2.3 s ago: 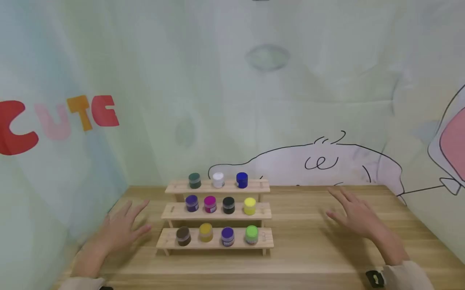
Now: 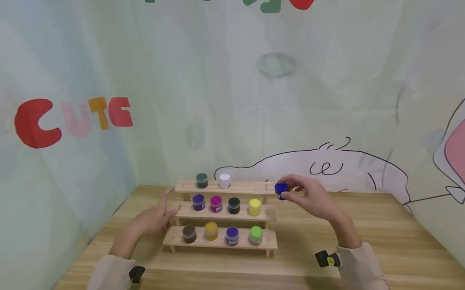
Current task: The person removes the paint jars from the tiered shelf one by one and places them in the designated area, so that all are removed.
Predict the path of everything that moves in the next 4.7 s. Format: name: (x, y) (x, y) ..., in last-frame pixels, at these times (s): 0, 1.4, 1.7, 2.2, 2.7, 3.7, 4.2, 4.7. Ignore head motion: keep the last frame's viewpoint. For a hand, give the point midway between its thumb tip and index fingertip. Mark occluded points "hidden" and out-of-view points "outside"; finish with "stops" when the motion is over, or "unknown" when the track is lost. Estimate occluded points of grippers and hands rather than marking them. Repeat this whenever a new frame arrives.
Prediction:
blue paint jar: (280, 191) (296, 192) (290, 199) (289, 204) (290, 207) stops
right hand: (269, 189) (285, 190) (279, 196) (279, 202) (280, 205) (278, 183) (275, 185) (258, 183)

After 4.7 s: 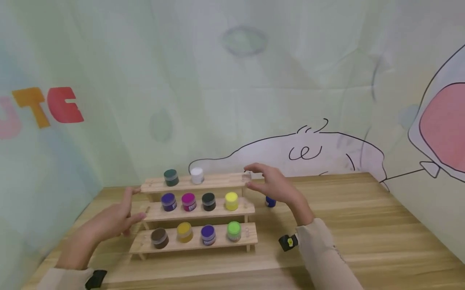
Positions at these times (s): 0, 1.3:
right hand: (236, 176) (187, 173)

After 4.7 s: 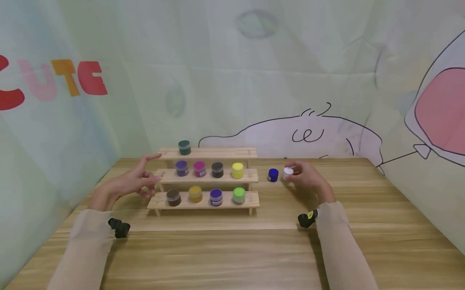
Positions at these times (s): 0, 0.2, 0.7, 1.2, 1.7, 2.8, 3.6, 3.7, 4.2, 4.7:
right hand: (276, 172) (275, 174) (274, 174) (272, 169) (265, 150) (211, 139) (188, 144) (186, 144) (175, 148) (176, 150)

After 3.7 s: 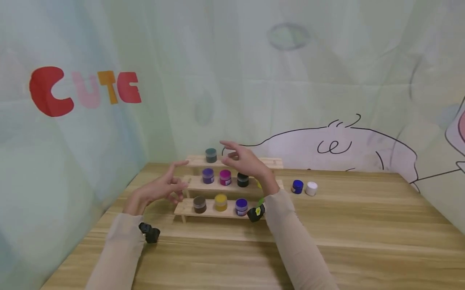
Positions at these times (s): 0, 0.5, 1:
right hand: (213, 151) (202, 154) (202, 157)

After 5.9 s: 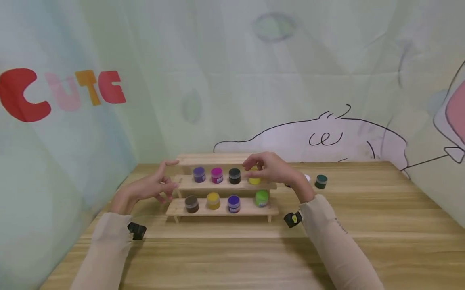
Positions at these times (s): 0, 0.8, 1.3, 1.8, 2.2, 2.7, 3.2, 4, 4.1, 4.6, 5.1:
bright yellow paint jar: (254, 176) (261, 178) (284, 173) (293, 181) (289, 187) (294, 193) stops
right hand: (235, 172) (249, 176) (271, 172) (282, 180) (279, 187) (282, 194) (279, 181) (260, 156) (255, 156) (227, 170) (213, 186)

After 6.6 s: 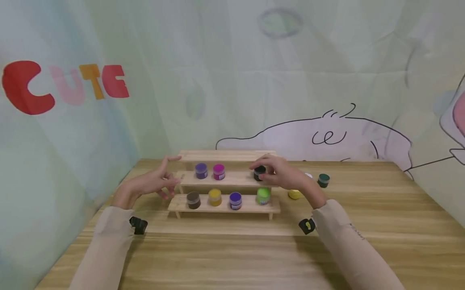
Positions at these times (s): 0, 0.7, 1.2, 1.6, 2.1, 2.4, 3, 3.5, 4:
black paint jar: (259, 173) (292, 177) (312, 179) (319, 186) (309, 193) (308, 193) (308, 195) (308, 195) hidden
right hand: (246, 173) (279, 176) (296, 179) (301, 187) (294, 192) (290, 188) (279, 178) (257, 176) (240, 179)

